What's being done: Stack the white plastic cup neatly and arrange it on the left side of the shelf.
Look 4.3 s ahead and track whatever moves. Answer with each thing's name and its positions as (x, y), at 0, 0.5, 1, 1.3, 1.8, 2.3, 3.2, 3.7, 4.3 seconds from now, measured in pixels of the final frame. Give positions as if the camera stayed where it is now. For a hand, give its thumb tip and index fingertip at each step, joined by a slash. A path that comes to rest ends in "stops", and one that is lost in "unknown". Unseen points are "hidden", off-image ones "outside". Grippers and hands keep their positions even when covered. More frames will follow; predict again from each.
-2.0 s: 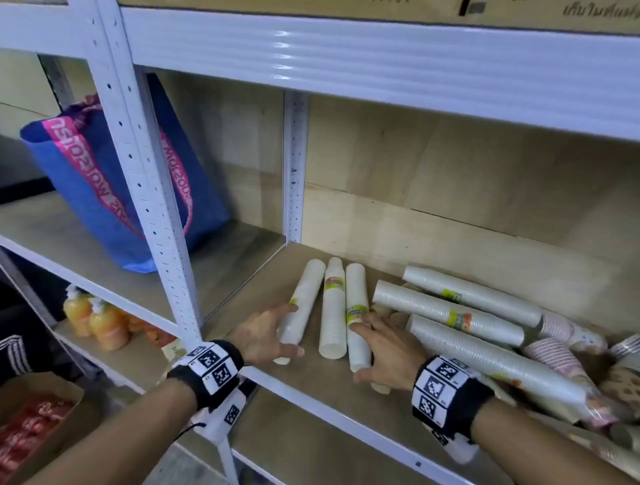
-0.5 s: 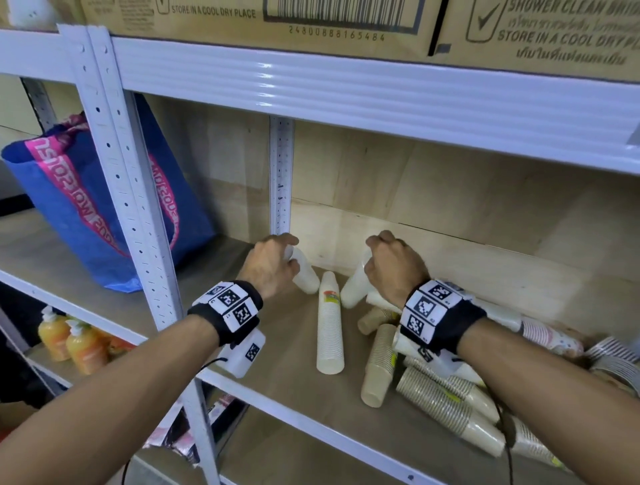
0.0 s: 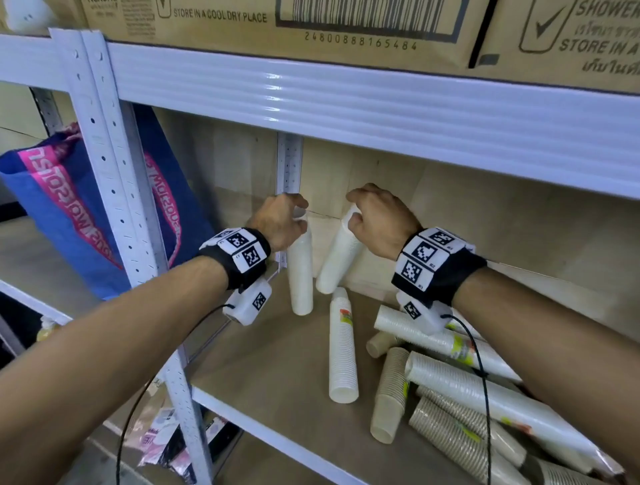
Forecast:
white plastic cup stack: (300, 268) (286, 258) (288, 258) (288, 254) (289, 254) (291, 254) (298, 265) stops
white plastic cup stack: (340, 254) (312, 269) (317, 266) (316, 263) (314, 262) (315, 261) (320, 264) stops
left hand: (303, 221)/(306, 201) (296, 216)/(298, 205) (301, 214)/(292, 209) (302, 213)/(296, 205) (305, 211)/(301, 202) (306, 215)/(302, 204) (315, 209)/(313, 186) (366, 258)/(365, 233) (364, 344)/(343, 305)
right hand: (359, 214)/(352, 204) (319, 225)/(310, 218) (314, 214)/(324, 223) (318, 214)/(313, 209) (318, 217)/(320, 212) (316, 219)/(319, 210) (327, 221)/(332, 196) (413, 282)/(416, 256) (519, 421)/(516, 378)

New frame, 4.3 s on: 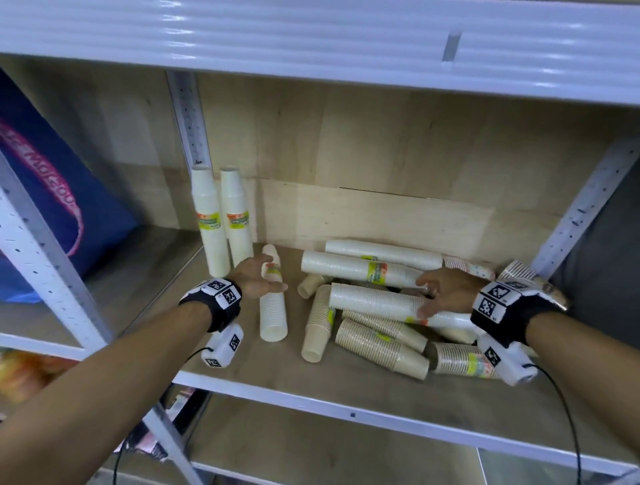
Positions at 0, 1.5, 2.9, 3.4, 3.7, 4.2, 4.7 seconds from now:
white plastic cup stack: (272, 296) (256, 255) (238, 249) (236, 249) (228, 240) (198, 230) (196, 235)
white plastic cup stack: (400, 308) (369, 241) (265, 245) (265, 245) (256, 236) (229, 229) (224, 234)
left hand: (289, 285)/(269, 257) (259, 289)/(249, 263) (249, 235)/(232, 210) (242, 198)/(236, 193) (229, 186)/(226, 179) (198, 180)/(198, 173) (195, 188)/(195, 180)
right hand: (415, 315)/(416, 285) (383, 214)/(381, 192) (253, 200)/(256, 184) (255, 201)/(258, 190) (247, 195)/(251, 184) (220, 188)/(225, 176) (214, 193)/(219, 183)

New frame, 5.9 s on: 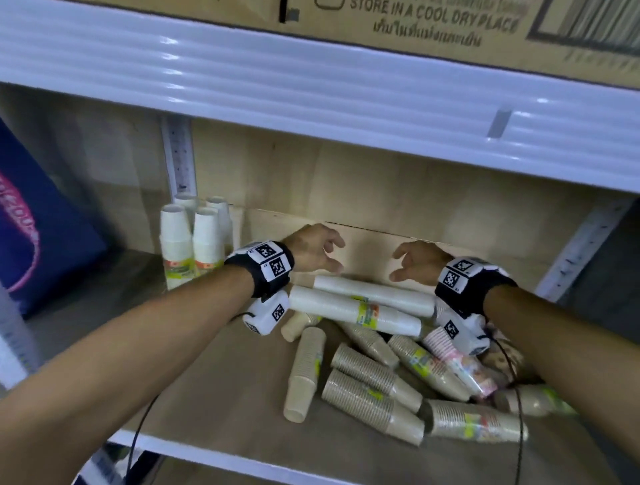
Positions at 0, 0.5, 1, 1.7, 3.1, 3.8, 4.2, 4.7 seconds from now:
white plastic cup stack: (355, 312) (371, 314) (369, 317) (337, 257) (237, 303) (233, 310) (233, 311) (209, 306)
white plastic cup stack: (375, 295) (383, 294) (373, 294) (387, 255) (272, 304) (267, 310) (267, 307) (248, 302)
left hand: (344, 269)/(343, 247) (344, 316)/(345, 292) (331, 319)/(340, 299) (317, 285)/(318, 258) (248, 335)/(246, 293) (249, 250)/(251, 234) (250, 251)/(248, 238) (230, 242)/(227, 227)
right hand: (388, 277)/(392, 259) (398, 303)/(397, 280) (391, 309)/(387, 290) (405, 287)/(406, 263) (261, 350)/(261, 320) (257, 247)/(274, 239) (261, 249)/(269, 237) (240, 245)/(247, 233)

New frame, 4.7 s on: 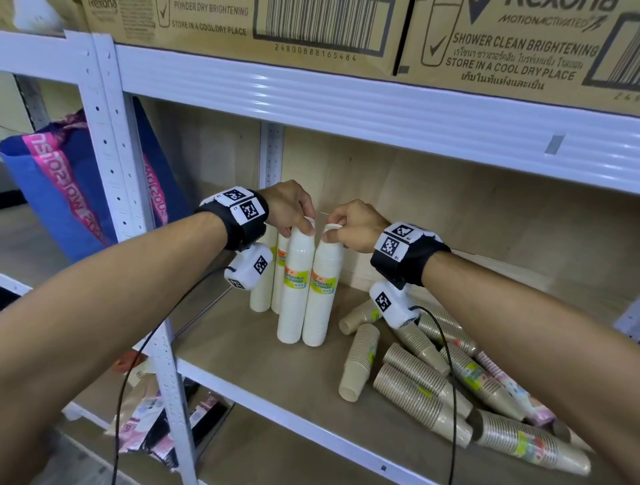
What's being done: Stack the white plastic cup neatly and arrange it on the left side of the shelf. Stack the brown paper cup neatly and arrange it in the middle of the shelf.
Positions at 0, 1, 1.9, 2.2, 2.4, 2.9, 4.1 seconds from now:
white plastic cup stack: (295, 282) (250, 272) (248, 256) stops
white plastic cup stack: (322, 286) (278, 275) (274, 256) stops
brown paper cup stack: (360, 316) (360, 316) (360, 316) (360, 316) (360, 316) (369, 309) (361, 285)
brown paper cup stack: (422, 405) (422, 405) (422, 405) (422, 405) (422, 405) (416, 402) (413, 316)
left hand: (315, 234)/(312, 223) (260, 226)/(261, 216) (356, 254)/(358, 242) (368, 301)/(369, 286) (357, 316)/(364, 299) (351, 332)/(356, 310) (362, 260)/(367, 254)
right hand: (322, 237)/(328, 229) (270, 228)/(276, 218) (378, 282)/(384, 266) (409, 344)/(414, 329) (415, 384)/(423, 366) (427, 427)/(435, 402) (425, 305)/(426, 284)

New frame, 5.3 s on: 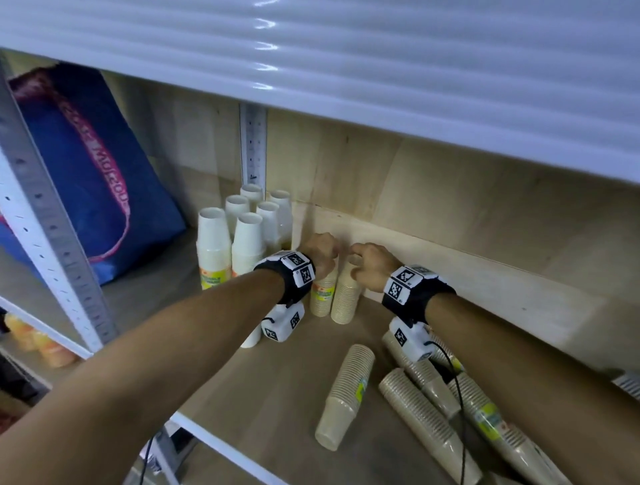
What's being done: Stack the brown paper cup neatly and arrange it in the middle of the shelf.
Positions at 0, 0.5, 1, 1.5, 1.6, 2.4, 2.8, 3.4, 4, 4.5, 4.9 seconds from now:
brown paper cup stack: (323, 289) (322, 289) (320, 289) (318, 288) (317, 287) (317, 287) (316, 291) (309, 331) stops
brown paper cup stack: (347, 293) (346, 291) (343, 293) (344, 292) (343, 291) (338, 287) (338, 290) (327, 420) stops
brown paper cup stack: (345, 396) (345, 396) (345, 396) (345, 396) (345, 396) (345, 396) (345, 396) (345, 396) (345, 396) (348, 394) (356, 365)
brown paper cup stack: (429, 425) (429, 425) (429, 425) (429, 425) (429, 425) (429, 425) (429, 425) (429, 425) (420, 425) (418, 416) (415, 384)
left hand: (328, 255)/(335, 257) (325, 258)/(332, 261) (325, 258)/(331, 260) (323, 258)/(331, 260) (323, 258)/(330, 261) (324, 259)/(333, 260) (324, 259)/(335, 256) (362, 318)/(362, 297) (359, 422)/(352, 354) (348, 425)/(355, 360) (351, 352)/(354, 338)
right hand: (357, 272)/(351, 261) (344, 269)/(353, 252) (344, 266)/(352, 262) (344, 269)/(351, 263) (343, 267)/(352, 263) (349, 271)/(350, 257) (350, 276)/(362, 251) (404, 352)/(414, 329) (420, 452)/(437, 413) (422, 451)/(433, 406) (433, 387)/(436, 360)

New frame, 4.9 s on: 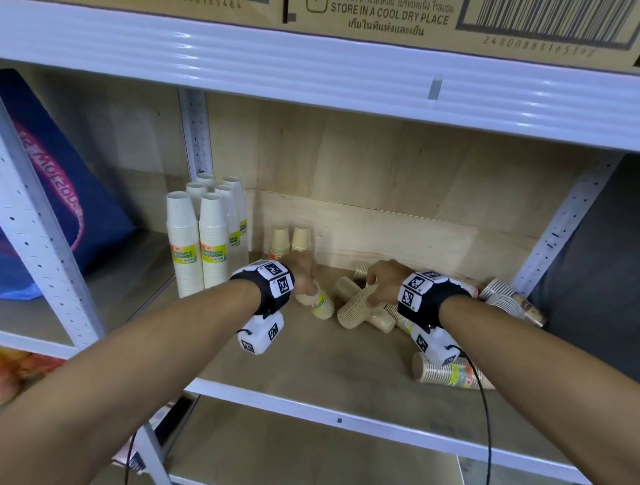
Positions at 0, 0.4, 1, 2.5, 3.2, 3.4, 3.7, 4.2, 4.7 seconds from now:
brown paper cup stack: (315, 299) (316, 294) (318, 295) (307, 287) (273, 270) (274, 271) (274, 270) (275, 263) (275, 256)
brown paper cup stack: (360, 305) (344, 300) (341, 299) (329, 283) (292, 259) (291, 257) (292, 252) (303, 253) (303, 253)
left hand: (310, 291)/(311, 280) (320, 279)/(326, 268) (326, 273)/(333, 258) (313, 262)/(320, 250) (276, 248)/(282, 237) (275, 247)/(282, 234) (278, 238)/(284, 226) (339, 242)/(344, 225) (386, 306)/(398, 290)
right hand: (372, 303)/(373, 287) (350, 285)/(345, 268) (340, 280)/(349, 272) (330, 268)/(335, 258) (296, 254)/(301, 241) (296, 252)/(299, 242) (301, 246)/(304, 231) (365, 261)/(369, 246) (451, 341)/(456, 317)

